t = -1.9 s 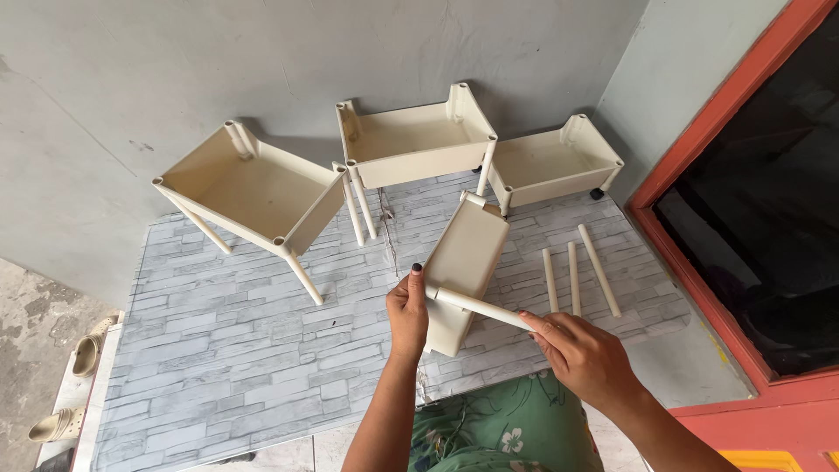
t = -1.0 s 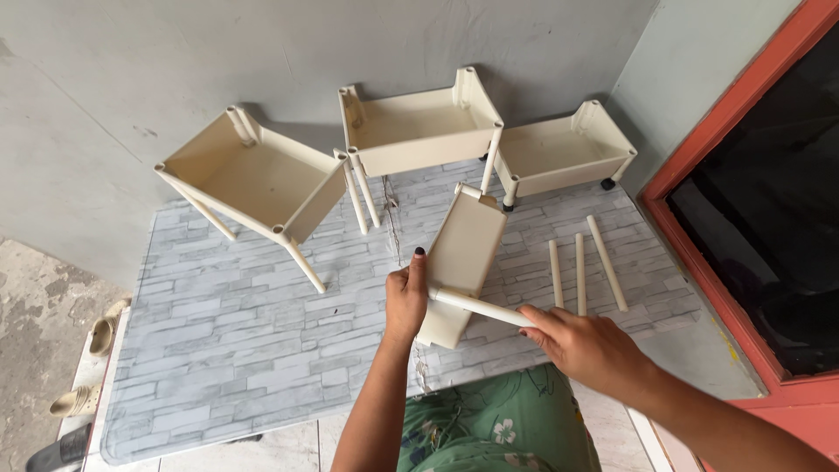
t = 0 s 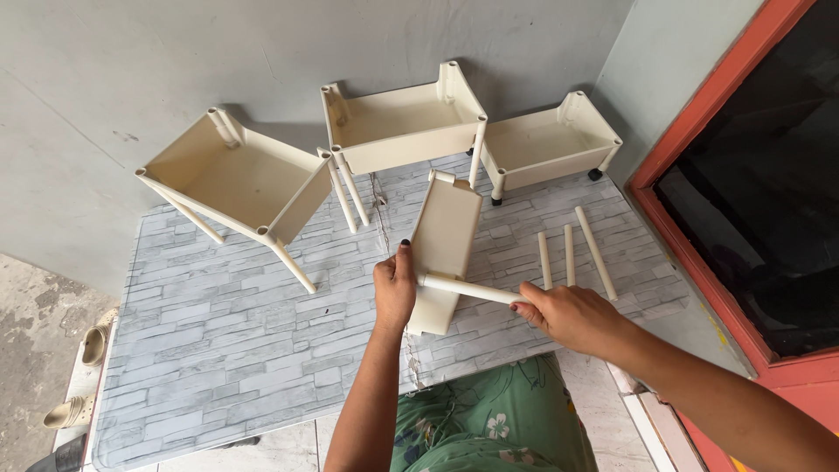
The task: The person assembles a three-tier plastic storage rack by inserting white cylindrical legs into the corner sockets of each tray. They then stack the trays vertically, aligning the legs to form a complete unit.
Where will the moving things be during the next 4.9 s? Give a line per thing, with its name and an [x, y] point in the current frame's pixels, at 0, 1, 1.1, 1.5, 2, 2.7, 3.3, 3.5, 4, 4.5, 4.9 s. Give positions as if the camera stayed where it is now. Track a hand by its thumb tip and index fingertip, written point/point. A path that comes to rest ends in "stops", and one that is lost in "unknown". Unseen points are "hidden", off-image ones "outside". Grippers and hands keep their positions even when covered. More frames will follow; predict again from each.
cream plastic tray: [443, 252] [445, 249] [447, 250] [441, 248] [448, 249] [443, 248] [444, 229] [444, 239] [428, 249] stops
white cylindrical leg: [480, 291] [491, 295] [491, 296] [490, 285] [490, 295] [487, 291] [481, 298] [476, 310] [456, 335] [463, 337] [484, 327]
left hand: [403, 243]/[415, 279] [407, 248]/[415, 286] [408, 249]/[420, 286] [408, 245]/[417, 285] [410, 248]/[419, 285] [407, 247]/[417, 285] [404, 263]/[416, 290] [407, 273]/[417, 290] [402, 265]/[418, 277] [409, 282]/[420, 291] [409, 298]/[419, 294]
right hand: [517, 311]/[532, 311] [509, 309]/[525, 306] [510, 310]/[527, 318] [514, 300]/[523, 286] [507, 307]/[526, 309] [503, 302]/[526, 298] [507, 312]/[498, 293] [499, 322]/[489, 307] [471, 346]/[462, 328] [479, 340]/[470, 328] [532, 296]/[534, 282]

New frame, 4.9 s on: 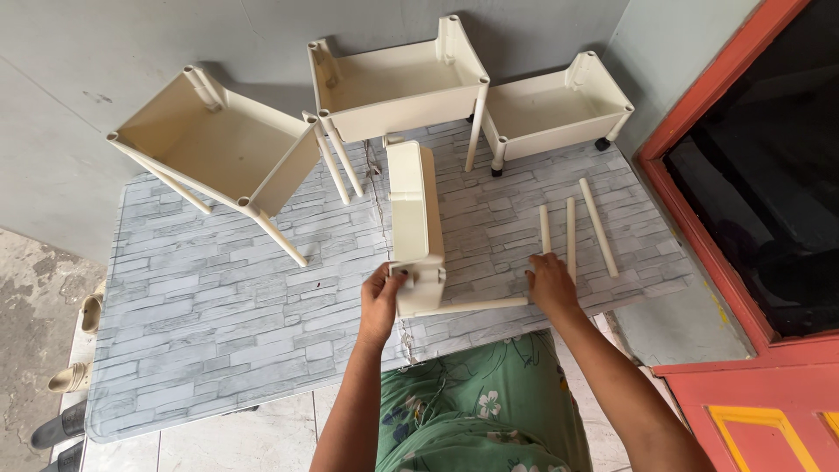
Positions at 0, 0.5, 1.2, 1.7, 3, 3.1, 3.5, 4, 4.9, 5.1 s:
cream plastic tray: [416, 226] [415, 227] [400, 224] [374, 241] [243, 317] [242, 317] [246, 313] stops
white cylindrical leg: [477, 304] [483, 301] [474, 303] [456, 314] [342, 372] [341, 374] [344, 370] [349, 365] [352, 364] [355, 362]
white cylindrical leg: [545, 244] [540, 241] [408, 53] outside outside outside outside outside outside outside
left hand: [401, 274]/[412, 270] [398, 275]/[412, 270] [382, 266]/[393, 277] [356, 286]/[368, 305] [223, 382]/[254, 378] [223, 381]/[255, 379] [229, 382]/[262, 378] [231, 374]/[261, 390] [230, 362]/[261, 377] [227, 364]/[261, 374]
right hand: [528, 273]/[531, 259] [537, 269]/[538, 255] [477, 228]/[477, 211] [433, 210]/[426, 195] [324, 356]/[308, 345] [325, 358]/[309, 348] [330, 355]/[311, 346] [330, 352]/[316, 345] [362, 335]/[344, 331] [360, 332]/[348, 335]

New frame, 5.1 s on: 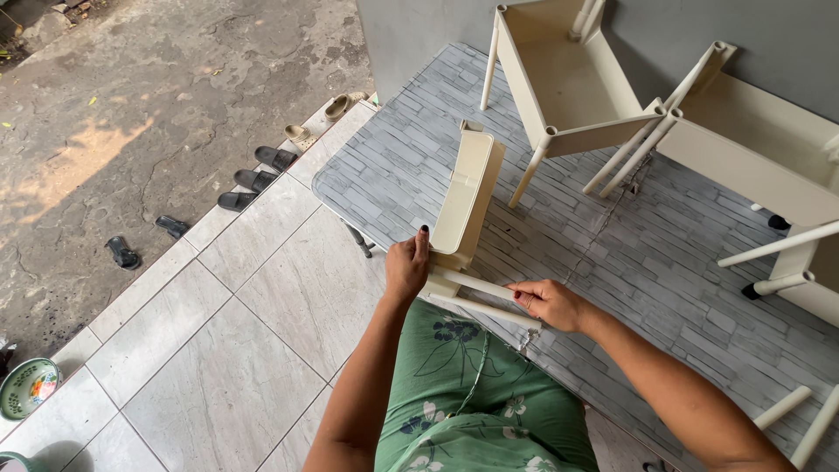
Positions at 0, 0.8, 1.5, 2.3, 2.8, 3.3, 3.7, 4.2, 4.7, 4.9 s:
cream plastic tray: [464, 207] [465, 207] [466, 208] [464, 205] [467, 206] [463, 209] [467, 211] [445, 192] [446, 168] [448, 172]
white cylindrical leg: [493, 312] [489, 311] [483, 306] [485, 304] [483, 306] [489, 308] [497, 308] [504, 258] [508, 215] [508, 218]
left hand: [425, 228]/[428, 253] [421, 228]/[426, 254] [423, 227]/[425, 258] [421, 227]/[424, 259] [423, 228]/[424, 259] [424, 226]/[421, 260] [474, 201]/[456, 212] [447, 222]/[448, 209] [450, 252]/[452, 238] [453, 256]/[456, 243]
right hand: [514, 297]/[500, 289] [505, 302]/[519, 304] [498, 300]/[521, 290] [495, 293]/[506, 279] [489, 292]/[508, 293] [506, 294]/[507, 276] [539, 301]/[525, 285] [532, 297]/[520, 283] [524, 290]/[512, 277] [521, 290]/[512, 280]

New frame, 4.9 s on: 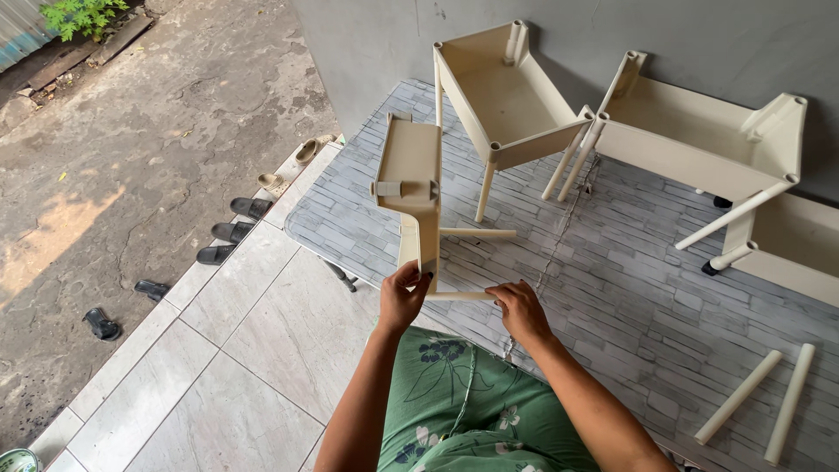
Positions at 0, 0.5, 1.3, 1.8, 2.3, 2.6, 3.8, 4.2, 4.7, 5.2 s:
cream plastic tray: [410, 197] [422, 210] stops
white cylindrical leg: [467, 296] [477, 298] [488, 299] stops
white cylindrical leg: [738, 396] [738, 396] [738, 396] [738, 396] [722, 372] [653, 333] [581, 306] [598, 313] [588, 309] [617, 314]
white cylindrical leg: [791, 403] [791, 403] [791, 403] [791, 403] [757, 373] [695, 333] [631, 314] stops
left hand: [428, 276]/[429, 262] [441, 295]/[441, 280] [485, 339]/[468, 313] [621, 378]/[629, 355] [645, 388]/[649, 365] [606, 359]/[605, 338] [548, 296]/[534, 267] [543, 287]/[541, 271] [515, 301]/[512, 288] [531, 313]/[530, 299]
right hand: [499, 300]/[489, 291] [506, 302]/[496, 294] [579, 332]/[575, 318] [721, 414]/[731, 407] [685, 396]/[705, 392] [628, 365]/[642, 357] [604, 340]/[607, 328] [631, 344]/[637, 327] [630, 333]/[641, 313] [607, 325]/[613, 305]

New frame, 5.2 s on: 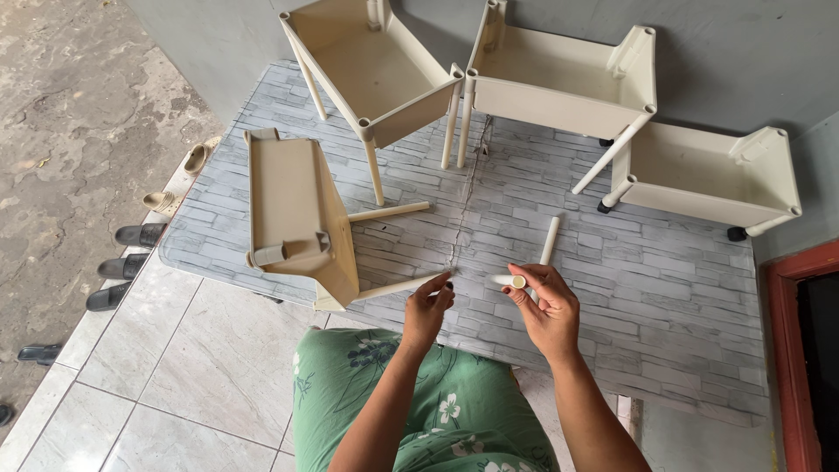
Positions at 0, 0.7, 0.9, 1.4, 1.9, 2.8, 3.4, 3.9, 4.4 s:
cream plastic tray: [298, 218] [298, 218] [298, 218] [298, 218] [298, 218] [309, 227] stops
white cylindrical leg: [507, 281] [496, 284] [476, 285] [434, 250] [365, 249] [377, 239] stops
left hand: [448, 289]/[446, 274] [467, 284]/[466, 270] [473, 291]/[468, 268] [372, 254]/[368, 232] [223, 238]/[241, 221] [274, 218]/[297, 232] [279, 222]/[300, 244] [285, 225]/[303, 249] [281, 220]/[300, 238]
right hand: [510, 289]/[511, 268] [489, 293]/[491, 279] [482, 299]/[481, 282] [467, 274]/[457, 248] [413, 259]/[400, 235] [416, 244]/[408, 228] [405, 244]/[430, 226] [398, 246]/[432, 247] [385, 246]/[412, 223]

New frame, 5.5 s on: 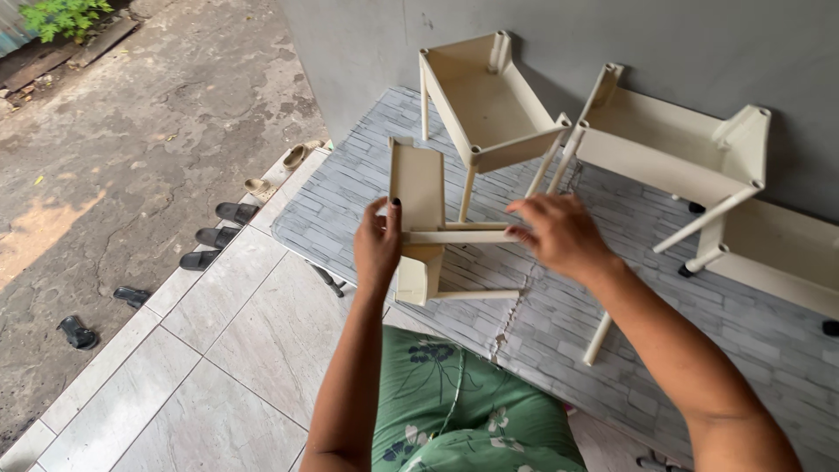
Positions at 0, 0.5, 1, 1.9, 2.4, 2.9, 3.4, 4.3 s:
white cylindrical leg: [604, 328] [604, 328] [612, 313] [602, 305] [582, 309] [534, 310] [529, 309] [577, 297]
left hand: [395, 205]/[385, 201] [461, 258]/[450, 231] [567, 302]/[571, 281] [587, 291]/[580, 265] [540, 302]/[542, 287] [470, 310]/[473, 302] [475, 307]/[477, 300] [498, 301]/[489, 277]
right hand: [507, 234]/[514, 210] [619, 281]/[620, 278] [587, 332]/[611, 336] [624, 342]/[620, 323] [604, 330]/[613, 313] [560, 320]/[562, 305] [554, 322]/[551, 304] [642, 313]/[645, 301]

